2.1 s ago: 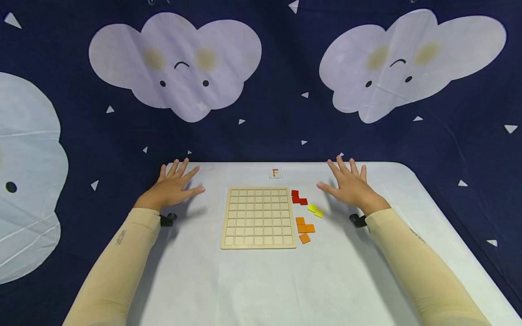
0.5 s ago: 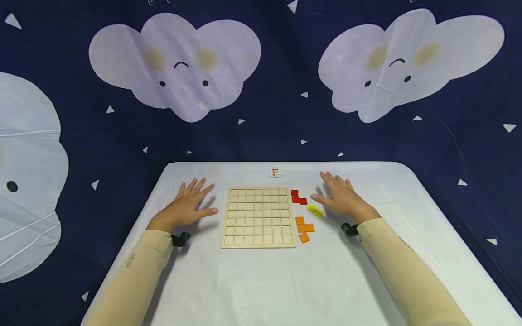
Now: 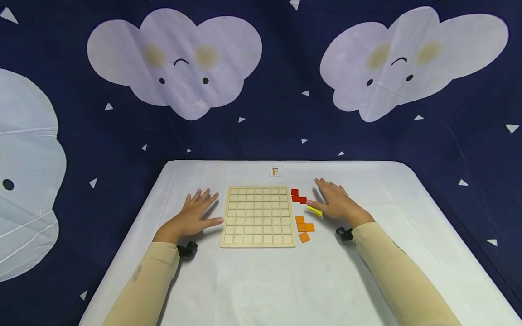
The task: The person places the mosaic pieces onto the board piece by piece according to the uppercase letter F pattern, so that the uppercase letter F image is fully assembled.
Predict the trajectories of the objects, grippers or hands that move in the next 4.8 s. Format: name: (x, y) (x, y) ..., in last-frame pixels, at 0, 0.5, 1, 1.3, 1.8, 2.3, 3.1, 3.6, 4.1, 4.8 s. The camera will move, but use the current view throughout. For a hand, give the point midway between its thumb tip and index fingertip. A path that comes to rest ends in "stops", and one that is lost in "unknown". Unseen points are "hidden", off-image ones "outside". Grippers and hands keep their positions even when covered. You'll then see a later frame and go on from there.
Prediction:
red square mosaic tile: (303, 200) (303, 200) (303, 200) (303, 200) (303, 200) (303, 200) (302, 198) (299, 195) (288, 191) (274, 192)
left hand: (220, 208) (228, 218) stops
right hand: (313, 191) (307, 199) (304, 202) (304, 202) (304, 201) (304, 199) (303, 197) (301, 196) (290, 192) (274, 193)

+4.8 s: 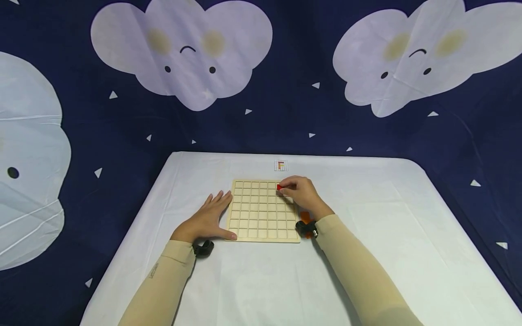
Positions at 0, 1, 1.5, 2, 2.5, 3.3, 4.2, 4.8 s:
red square mosaic tile: (280, 187) (266, 191) (259, 191) (255, 192) stops
right hand: (280, 189) (266, 191) (259, 192) (255, 192) (253, 192) (253, 193) (255, 193) (260, 190)

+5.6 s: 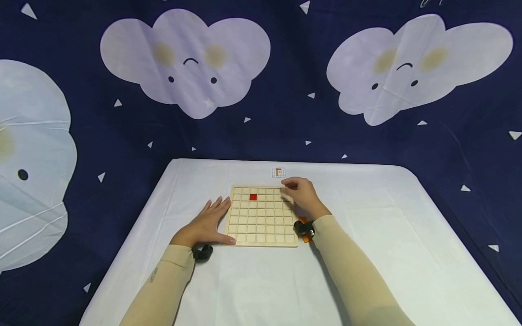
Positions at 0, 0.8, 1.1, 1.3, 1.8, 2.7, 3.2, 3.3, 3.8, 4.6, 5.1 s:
red square mosaic tile: (298, 199) (298, 199) (298, 199) (298, 199) (298, 200) (298, 200) (297, 199) (297, 199) (297, 197) (291, 195) (282, 193)
right hand: (283, 187) (301, 195) (302, 199) (302, 201) (300, 201) (300, 201) (300, 199) (300, 199) (299, 198) (293, 195) (285, 194)

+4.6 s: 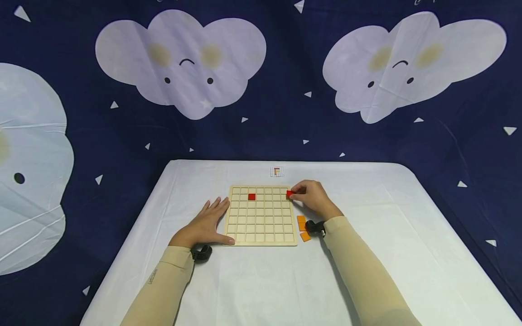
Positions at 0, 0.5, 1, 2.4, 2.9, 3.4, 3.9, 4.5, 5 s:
red square mosaic tile: (290, 194) (281, 193) (274, 193) (261, 195) stops
right hand: (291, 195) (283, 194) (276, 195) (262, 196) (261, 197) (261, 198) (261, 199) (261, 199) (271, 185)

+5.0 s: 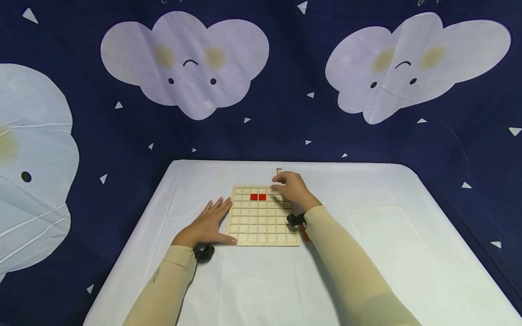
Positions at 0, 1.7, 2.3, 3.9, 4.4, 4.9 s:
right hand: (273, 185) (295, 192) (297, 191) (295, 189) (293, 190) (289, 191)

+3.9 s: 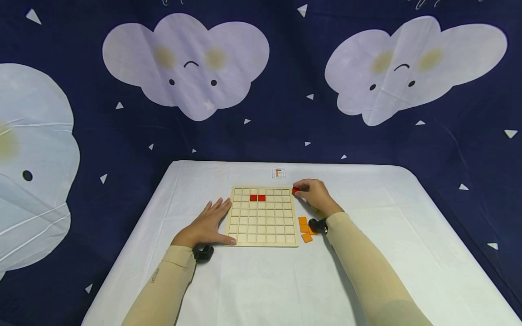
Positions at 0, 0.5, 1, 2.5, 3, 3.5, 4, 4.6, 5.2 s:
red square mosaic tile: (295, 191) (293, 192) (289, 193) (275, 195) (273, 195) (269, 197) stops
right hand: (295, 190) (292, 191) (289, 192) (274, 194) (272, 196) (268, 198) (267, 198) (269, 198) (289, 193)

